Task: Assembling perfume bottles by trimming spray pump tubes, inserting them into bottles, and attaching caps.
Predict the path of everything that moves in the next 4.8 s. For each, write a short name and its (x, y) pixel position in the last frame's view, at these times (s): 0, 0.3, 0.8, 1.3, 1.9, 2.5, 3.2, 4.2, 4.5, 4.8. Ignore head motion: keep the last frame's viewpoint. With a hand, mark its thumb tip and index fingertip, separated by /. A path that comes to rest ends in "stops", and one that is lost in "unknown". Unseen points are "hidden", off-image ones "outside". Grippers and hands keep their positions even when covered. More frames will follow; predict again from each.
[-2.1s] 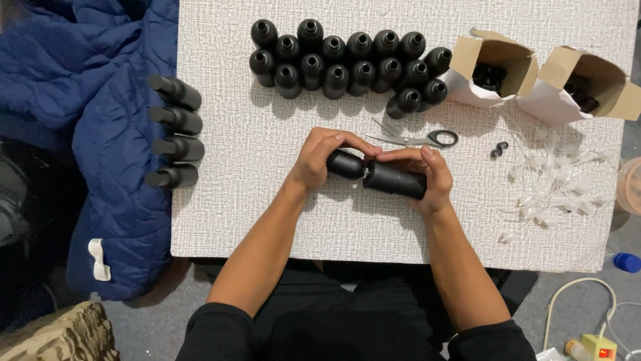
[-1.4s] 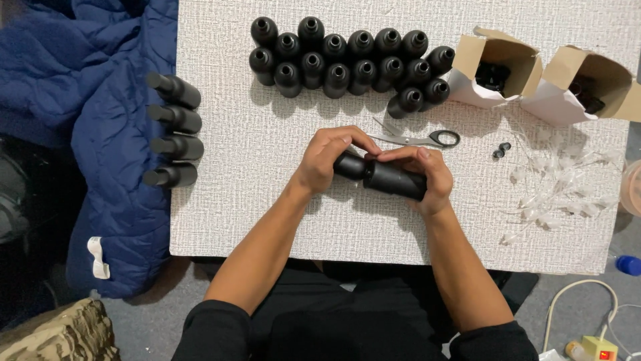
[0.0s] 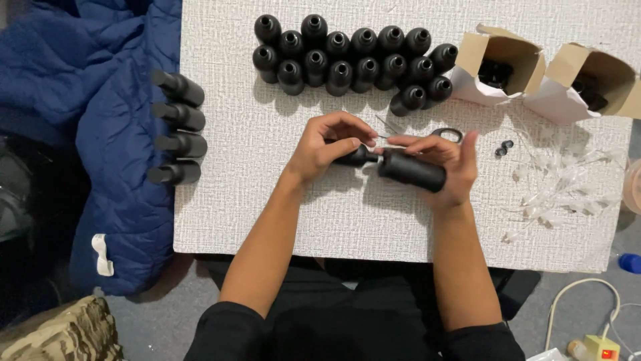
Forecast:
black perfume bottle: (351, 155) (346, 141) (343, 139) (350, 138) (357, 135) (359, 133) (358, 133) (347, 135) (347, 140) (347, 145)
black cylindrical pressing tool: (412, 170) (434, 152) (451, 141) (471, 123) (470, 114) (467, 108) stops
small black spray nozzle: (507, 144) (507, 144) (507, 144) (507, 144) (507, 144) (507, 144) hidden hidden (395, 144) (394, 139)
left hand: (361, 142)/(372, 131) (372, 159)/(368, 127) (368, 149)/(362, 128) (371, 142)/(368, 119) (378, 141)/(373, 121) (372, 139)/(368, 125) (371, 143)/(368, 128) (365, 133)/(374, 122) (362, 136)/(374, 122) (346, 122)/(361, 118)
right hand: (475, 134)/(405, 155) (496, 140)/(435, 128) (450, 159)/(469, 128) (450, 131)/(493, 118) (453, 128)/(501, 110) (499, 136)/(504, 130) (506, 147)/(501, 137) (463, 132)/(454, 123) (394, 148)/(396, 133) (392, 142)/(392, 128)

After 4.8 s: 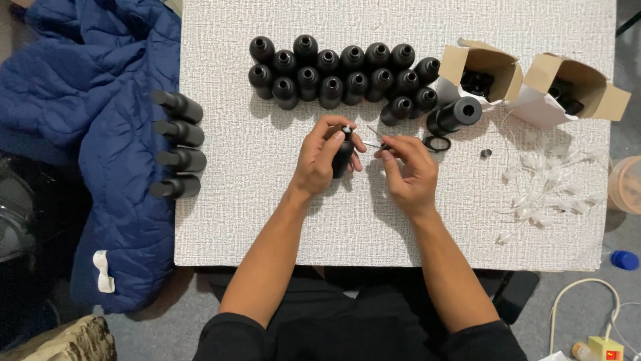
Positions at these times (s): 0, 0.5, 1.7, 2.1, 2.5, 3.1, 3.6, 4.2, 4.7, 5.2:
black perfume bottle: (342, 154) (346, 153) (361, 158) (363, 159) (362, 159) (352, 161) (342, 138) (350, 150) (357, 154) (356, 156)
small black spray nozzle: (386, 147) (370, 155) hidden hidden hidden hidden (372, 154) (383, 141) (392, 142) (388, 146)
left hand: (339, 133)/(353, 129) (337, 128)/(349, 124) (353, 138)/(360, 129) (360, 145)/(369, 127) (372, 160)/(371, 127) (345, 143)/(352, 129) (349, 134)/(350, 119) (371, 151)/(373, 137) (379, 162)/(377, 143) (379, 164)/(378, 145)
right hand: (384, 150)/(383, 137) (371, 158)/(367, 145) (358, 168)/(377, 138) (353, 175)/(384, 129) (354, 174)/(383, 134) (351, 175)/(367, 137) (367, 158)/(374, 135) (386, 148)/(382, 143) (390, 147)/(399, 135) (389, 150)/(393, 142)

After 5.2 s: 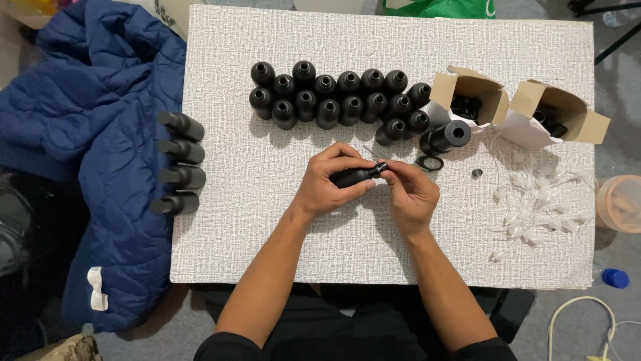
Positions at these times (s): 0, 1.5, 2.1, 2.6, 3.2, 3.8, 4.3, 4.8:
small black spray nozzle: (383, 166) (368, 161) (368, 162) (373, 160) (373, 157) (374, 162) stops
left hand: (374, 184)/(373, 166) (362, 184)/(375, 149) (362, 185)/(373, 152) (364, 182)/(375, 150) (372, 183)/(369, 154) (373, 186)/(369, 159) (372, 192)/(361, 156) (372, 193)/(359, 159)
right hand: (384, 170)/(388, 163) (343, 195)/(375, 153) (344, 195)/(372, 155) (344, 198)/(378, 154) (346, 200)/(376, 147) (346, 192)/(376, 151) (346, 196)/(372, 157) (347, 199)/(372, 158)

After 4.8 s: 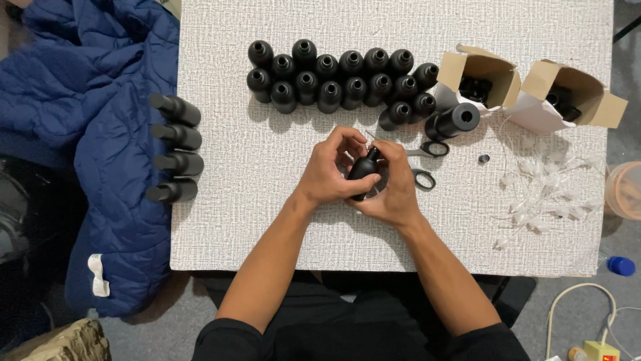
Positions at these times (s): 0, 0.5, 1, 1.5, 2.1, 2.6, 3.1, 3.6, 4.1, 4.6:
small black spray nozzle: (376, 150) (383, 142) (377, 136) (367, 133) (370, 132) (371, 133) (375, 133) (374, 136) (376, 141) (373, 151)
left hand: (376, 179)/(363, 143) (380, 172)/(372, 142) (368, 161)/(375, 138) (361, 163)/(367, 136) (359, 155)/(364, 134) (358, 152)/(366, 134) (369, 156)/(373, 133) (361, 153)/(370, 136) (361, 158)/(373, 141) (363, 163)/(373, 135)
right hand: (349, 186)/(376, 142) (345, 184)/(387, 131) (352, 177)/(382, 144) (359, 176)/(369, 146) (363, 180)/(376, 145) (363, 182)/(378, 143) (358, 183)/(383, 137) (351, 186)/(382, 138) (349, 189)/(380, 131) (343, 189)/(370, 143)

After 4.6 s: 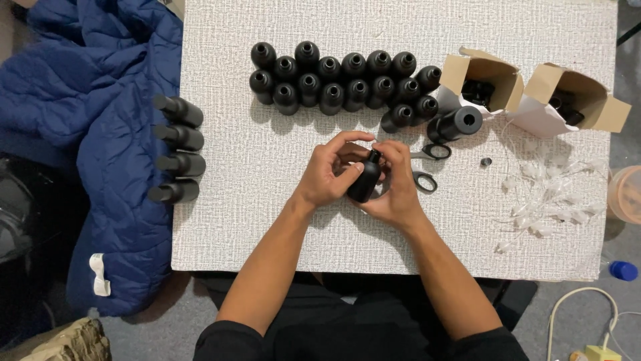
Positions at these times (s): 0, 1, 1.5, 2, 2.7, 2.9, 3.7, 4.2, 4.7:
black perfume bottle: (365, 179) (369, 171) (353, 158) (351, 160) (346, 158) (348, 162) (355, 162) (352, 168) (356, 171)
small black spray nozzle: (375, 154) (381, 149) (377, 142) (376, 144) (371, 143) hidden hidden hidden hidden
black bottle cap: hidden hidden hidden hidden (387, 144) (385, 153) (391, 145) (371, 138) (370, 142)
left hand: (365, 166)/(375, 138) (379, 178)/(379, 156) (375, 171)/(370, 145) (372, 173)/(370, 147) (369, 167)/(367, 137) (366, 158)/(374, 142) (371, 164)/(376, 135) (347, 151)/(373, 123) (356, 165)/(373, 127)
right hand: (344, 192)/(372, 146) (347, 191)/(380, 141) (592, 99)/(586, 96) (593, 100)/(602, 96) (382, 152)/(396, 133) (379, 157)/(402, 135) (398, 150)/(400, 139) (334, 197)/(379, 126) (341, 187)/(378, 129)

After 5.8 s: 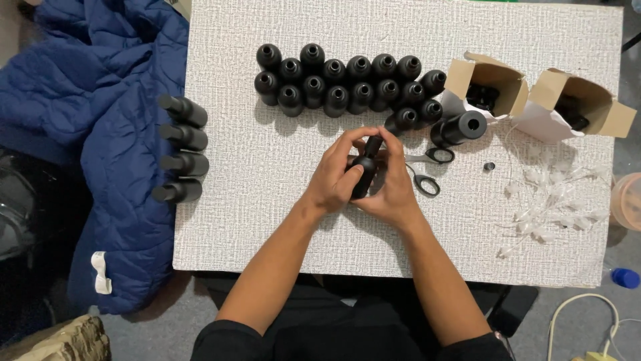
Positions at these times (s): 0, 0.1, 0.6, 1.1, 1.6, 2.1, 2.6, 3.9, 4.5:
black perfume bottle: (363, 175) (363, 176) (363, 182) (363, 184) (361, 184) (361, 185) (358, 192) (204, 188) (196, 190)
black bottle cap: (374, 145) (375, 146) (372, 151) (372, 154) (371, 154) (370, 157) (365, 163) (198, 185) (186, 188)
left hand: (358, 168)/(377, 129) (361, 170)/(375, 129) (364, 169)/(377, 134) (367, 173)/(378, 141) (364, 174)/(373, 147) (362, 166)/(373, 151) (358, 153)/(360, 165) (306, 121)/(320, 122) (310, 122)/(320, 121)
right hand: (337, 189)/(379, 127) (343, 191)/(381, 128) (347, 197)/(378, 139) (345, 198)/(376, 140) (342, 199)/(375, 142) (345, 199)/(375, 146) (339, 208)/(366, 153) (208, 204)/(193, 171) (205, 207)/(185, 171)

